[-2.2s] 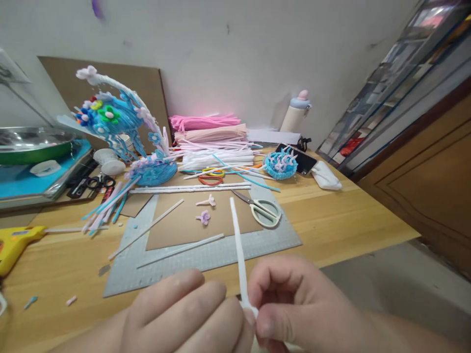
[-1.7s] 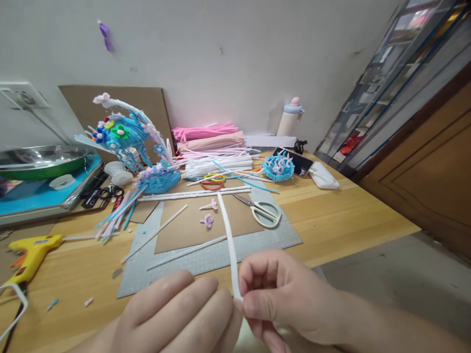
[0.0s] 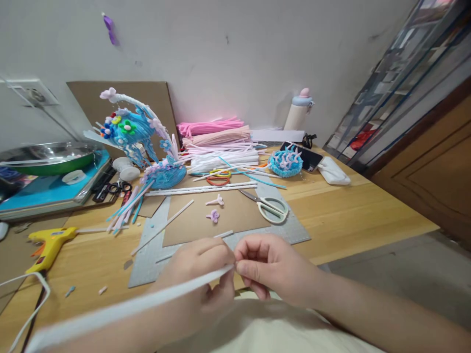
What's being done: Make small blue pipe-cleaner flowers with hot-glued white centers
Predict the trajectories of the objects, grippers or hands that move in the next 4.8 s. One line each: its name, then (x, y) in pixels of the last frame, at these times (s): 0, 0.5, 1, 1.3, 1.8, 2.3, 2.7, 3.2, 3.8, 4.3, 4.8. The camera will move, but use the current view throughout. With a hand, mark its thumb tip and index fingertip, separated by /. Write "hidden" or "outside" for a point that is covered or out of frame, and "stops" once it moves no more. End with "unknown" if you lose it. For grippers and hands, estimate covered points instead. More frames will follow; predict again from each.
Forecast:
white pipe cleaner: (140, 305) (207, 249) (242, 283) (241, 294) (201, 205) (231, 194) (237, 201) (273, 216) (253, 199) (249, 189) (266, 182)
scissors with pale green handles: (266, 205) (266, 205) (266, 205) (266, 205) (266, 205) (266, 205) (266, 205) (266, 205) (266, 206) (290, 209) (272, 243)
left hand: (228, 268)/(233, 283) (239, 277)/(233, 310) (224, 280)/(238, 290) (231, 290)/(232, 310) (250, 246)/(244, 238) (243, 225)/(245, 226) (238, 231)/(237, 234) (237, 228)/(233, 233) (239, 219)/(231, 227) (238, 216)/(232, 225) (252, 214)/(246, 218)
right hand: (230, 264)/(240, 271) (249, 279)/(245, 290) (239, 280)/(245, 292) (248, 292)/(244, 307) (250, 230)/(250, 233) (241, 224)/(238, 225) (237, 223)/(239, 222) (236, 222)/(238, 223) (271, 211)/(275, 206) (285, 222)/(279, 215) (265, 260)/(273, 237)

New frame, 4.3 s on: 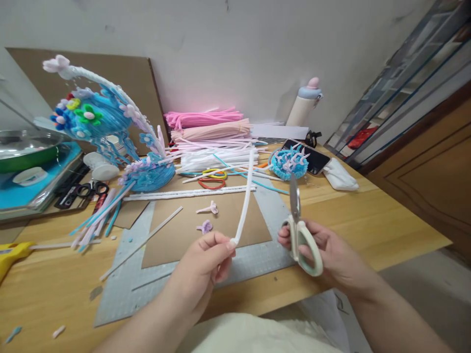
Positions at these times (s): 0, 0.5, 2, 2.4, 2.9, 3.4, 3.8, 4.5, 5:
white pipe cleaner: (248, 196) (267, 188) (260, 173) stops
small white pipe-cleaner coil: hidden hidden (261, 235) (243, 253) (227, 269) (221, 282) (226, 276) (234, 265) (241, 277)
scissors with pale green handles: (300, 227) (276, 268) (273, 221) stops
left hand: (237, 242)/(228, 253) (255, 239)/(247, 244) (266, 234)/(258, 240) (249, 254)/(241, 260) (242, 268)/(232, 275) (231, 289)/(228, 294) (239, 271)/(236, 264) (213, 246)/(238, 244) (241, 275)/(237, 277)
right hand: (295, 247)/(285, 233) (268, 294)/(278, 263) (278, 230)/(279, 228) (246, 253)/(242, 252) (230, 265)/(230, 269) (226, 283)/(226, 284) (233, 258)/(232, 262) (240, 265)/(237, 267) (248, 273)/(243, 279)

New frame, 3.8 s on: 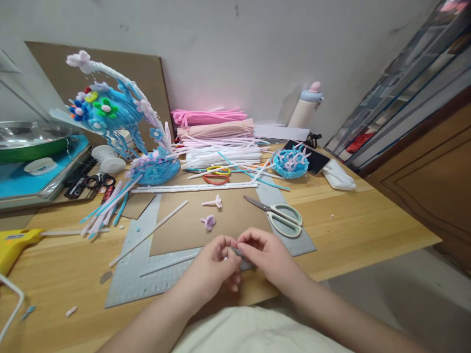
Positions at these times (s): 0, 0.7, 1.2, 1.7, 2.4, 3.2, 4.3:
small white pipe-cleaner coil: (232, 261) (240, 252) (247, 259) (246, 258) (263, 254) stops
left hand: (244, 257)/(241, 251) (221, 232)/(243, 232) (247, 257)/(243, 260) (249, 257)/(243, 261) (229, 249)/(227, 256) (233, 252)/(231, 258) (237, 257)/(235, 260)
right hand: (238, 246)/(237, 250) (245, 252)/(243, 253) (254, 257)/(250, 261) (252, 256)/(252, 261) (268, 249)/(270, 258) (269, 251)/(269, 259) (266, 255)/(266, 257)

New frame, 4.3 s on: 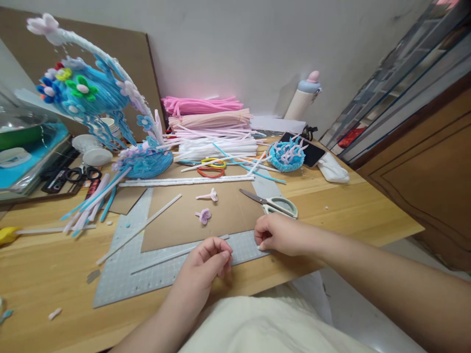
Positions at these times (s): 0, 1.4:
left hand: (233, 252)/(230, 255) (236, 260)/(238, 262)
right hand: (262, 248)/(262, 250) (262, 251)/(261, 239)

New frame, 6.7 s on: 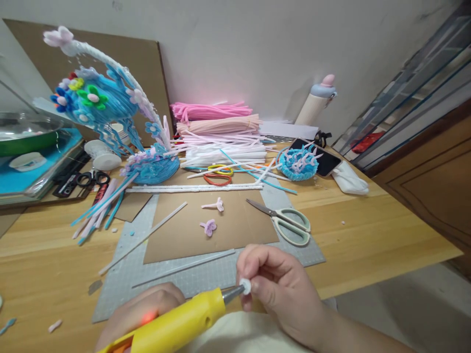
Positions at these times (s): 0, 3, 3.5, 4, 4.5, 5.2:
small white pipe-cleaner coil: (245, 286) (254, 276) (265, 251) (253, 241) (245, 231) (225, 244)
yellow hot glue gun: hidden (162, 324) (97, 284) (45, 252) stops
lavender pipe-cleaner flower: (210, 227) (210, 227) (210, 227) (210, 227) (213, 233) (210, 239)
right hand: (248, 284)/(250, 280) (252, 276)/(267, 260) (267, 256)/(273, 247) (253, 242)/(270, 240) (247, 238)/(253, 233) (229, 247)/(242, 260)

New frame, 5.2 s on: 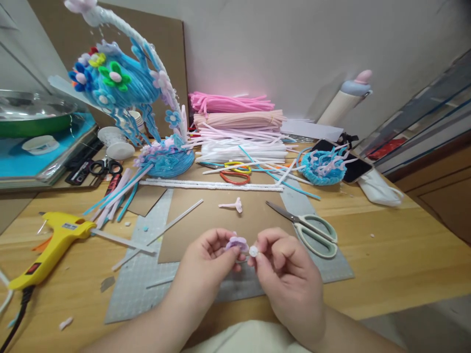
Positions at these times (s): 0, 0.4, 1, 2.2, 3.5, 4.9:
small white pipe-cleaner coil: (253, 251) (249, 248) (247, 245) (245, 243) (240, 241) (245, 244)
left hand: (249, 245)/(240, 241) (245, 243)/(241, 243) (247, 245)/(240, 247) (249, 242)/(244, 245) (245, 240)/(239, 241) (250, 247)/(250, 245)
right hand: (258, 255)/(277, 273) (253, 253)/(267, 269) (252, 247)/(268, 257) (250, 245)/(265, 259) (250, 238)/(248, 241) (249, 244)/(249, 252)

